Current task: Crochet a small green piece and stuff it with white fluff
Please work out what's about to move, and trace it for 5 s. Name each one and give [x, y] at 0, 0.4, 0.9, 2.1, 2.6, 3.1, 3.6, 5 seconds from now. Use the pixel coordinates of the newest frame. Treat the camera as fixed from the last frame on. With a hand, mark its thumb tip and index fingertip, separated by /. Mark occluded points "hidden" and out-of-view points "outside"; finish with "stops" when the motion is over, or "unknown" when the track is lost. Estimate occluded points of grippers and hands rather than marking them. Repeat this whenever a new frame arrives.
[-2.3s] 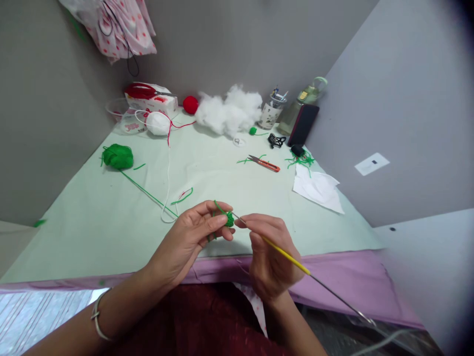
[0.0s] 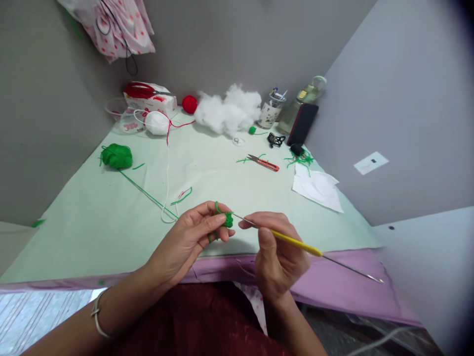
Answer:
yellow-handled crochet hook: [302, 245] [300, 245] [298, 254] [291, 245] [287, 234] [292, 239] [285, 254] [295, 235]
left hand: [230, 214]/[231, 214] [230, 214]/[232, 215] [230, 215]/[232, 217] [237, 219]/[240, 208] [236, 219]/[233, 195] [235, 215]/[229, 191] [238, 223]/[230, 190] [233, 217]/[234, 216]
right hand: [260, 227]/[251, 223] [257, 227]/[247, 224] [253, 232]/[244, 226] [250, 223]/[243, 222] [253, 222]/[245, 222] [258, 225]/[251, 223] [249, 230]/[241, 224] [262, 222]/[254, 221]

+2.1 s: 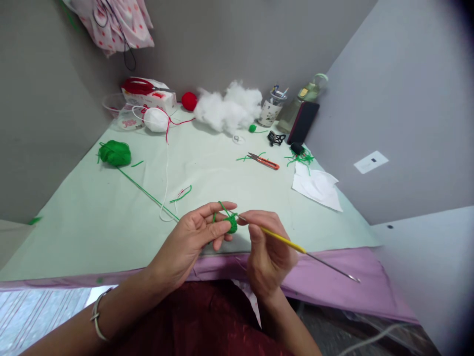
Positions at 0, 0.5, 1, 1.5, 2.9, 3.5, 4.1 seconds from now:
yellow-handled crochet hook: [290, 244] [286, 234] [291, 238] [284, 254] [294, 235] [295, 240] [276, 233]
left hand: [236, 218]/[239, 206] [235, 218]/[232, 194] [234, 214]/[228, 189] [237, 222]/[229, 189] [232, 216]/[233, 215] [233, 216]/[232, 215] [239, 229]/[229, 191]
right hand: [249, 222]/[242, 221] [252, 221]/[244, 221] [257, 224]/[250, 222] [248, 228]/[240, 223] [262, 221]/[253, 220] [260, 225]/[251, 223] [242, 223]/[239, 221]

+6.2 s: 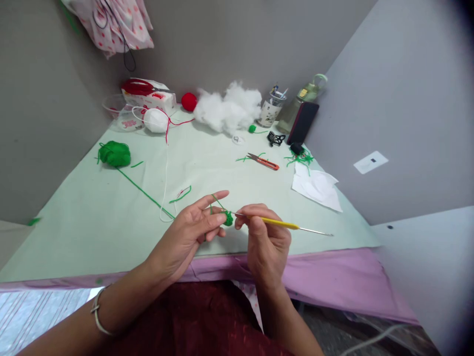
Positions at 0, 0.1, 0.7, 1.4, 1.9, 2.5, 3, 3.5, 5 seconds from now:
yellow-handled crochet hook: [281, 223] [283, 219] [275, 213] [268, 254] [268, 246] [281, 210] [278, 252] [279, 229] [272, 235]
left hand: [231, 212]/[231, 193] [230, 212]/[233, 196] [232, 216]/[234, 200] [230, 213]/[231, 197] [231, 210]/[234, 197] [232, 214]/[234, 196] [233, 216]/[229, 193] [233, 214]/[231, 192] [226, 210]/[221, 196]
right hand: [253, 215]/[242, 214] [258, 213]/[247, 214] [260, 211]/[248, 215] [242, 227]/[230, 219] [242, 223]/[233, 215] [264, 209]/[249, 211] [241, 230]/[228, 221] [243, 217]/[232, 214] [238, 225]/[229, 215]

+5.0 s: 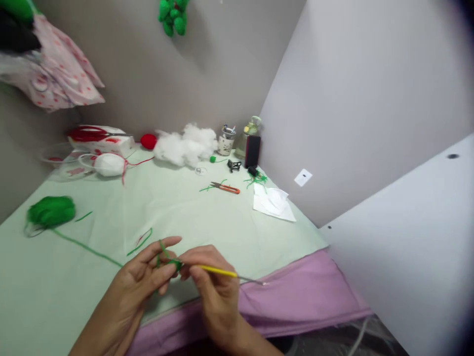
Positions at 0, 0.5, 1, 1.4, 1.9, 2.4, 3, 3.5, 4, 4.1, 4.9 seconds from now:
yellow-handled crochet hook: [221, 272] [223, 274] [218, 279] [225, 266] [222, 256] [225, 253] [227, 254] [222, 254] [223, 252] [212, 257] [225, 253]
small green crochet piece: [176, 266] [159, 268] [172, 266] [168, 269] [168, 264] [167, 257] [171, 264] [170, 260] [171, 257] [174, 262] [174, 263]
left hand: [179, 255]/[178, 237] [161, 262]/[165, 240] [169, 262]/[166, 229] [168, 266]/[160, 226] [167, 257]/[172, 232] [169, 252]/[176, 235] [173, 258]/[175, 236] [171, 254]/[178, 234] [171, 252]/[178, 235] [173, 256]/[178, 236] [176, 256]/[177, 235]
right hand: [189, 269]/[177, 263] [197, 268]/[176, 271] [193, 267]/[177, 268] [197, 265]/[178, 267] [198, 256]/[180, 261] [199, 253]/[184, 256] [203, 254]/[186, 257] [198, 253]/[182, 256] [199, 252]/[185, 254] [193, 253]/[179, 256] [206, 253]/[192, 257]

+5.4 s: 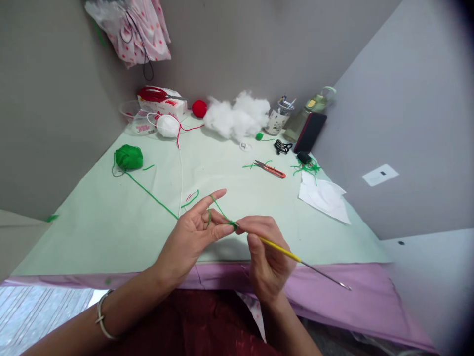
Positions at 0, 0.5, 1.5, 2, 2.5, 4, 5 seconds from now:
yellow-handled crochet hook: [286, 252] [266, 278] [285, 231] [288, 239] [297, 238] [256, 280] [297, 239]
left hand: [236, 222]/[227, 190] [238, 224]/[227, 192] [235, 219]/[234, 199] [237, 222]/[235, 199] [234, 219]/[232, 198] [241, 224]/[234, 199] [236, 224]/[233, 201]
right hand: [249, 234]/[238, 228] [239, 241]/[235, 227] [258, 224]/[248, 223] [258, 227]/[247, 224] [268, 229]/[256, 226] [244, 235]/[235, 226] [261, 230]/[248, 228]

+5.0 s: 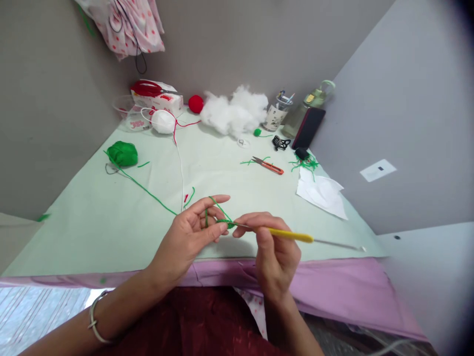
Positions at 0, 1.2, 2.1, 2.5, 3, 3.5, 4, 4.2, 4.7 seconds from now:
yellow-handled crochet hook: [295, 235] [274, 228] [298, 227] [298, 230] [295, 230] [280, 221] [296, 247] [260, 277] [277, 233]
left hand: [233, 221]/[230, 198] [233, 216]/[233, 197] [234, 215]/[237, 209] [234, 216]/[235, 215] [235, 220]/[236, 218] [235, 221]/[234, 199] [233, 221]/[230, 200] [235, 223]/[229, 196] [237, 225]/[235, 199]
right hand: [259, 227]/[244, 225] [250, 219]/[240, 219] [269, 218]/[256, 216] [268, 221]/[255, 220] [263, 220]/[250, 221] [259, 217]/[246, 219] [256, 232]/[242, 228] [234, 242]/[224, 229] [245, 222]/[234, 220]

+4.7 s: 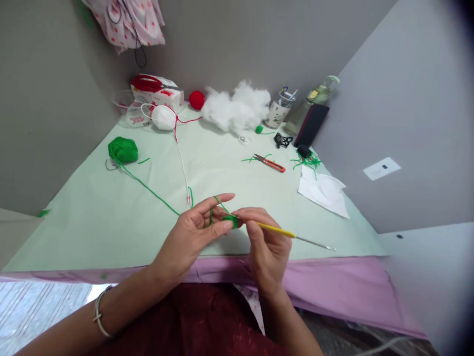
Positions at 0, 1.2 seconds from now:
yellow-handled crochet hook: [278, 230] [248, 270]
right hand: [245, 220]/[235, 217] [237, 233]/[226, 223]

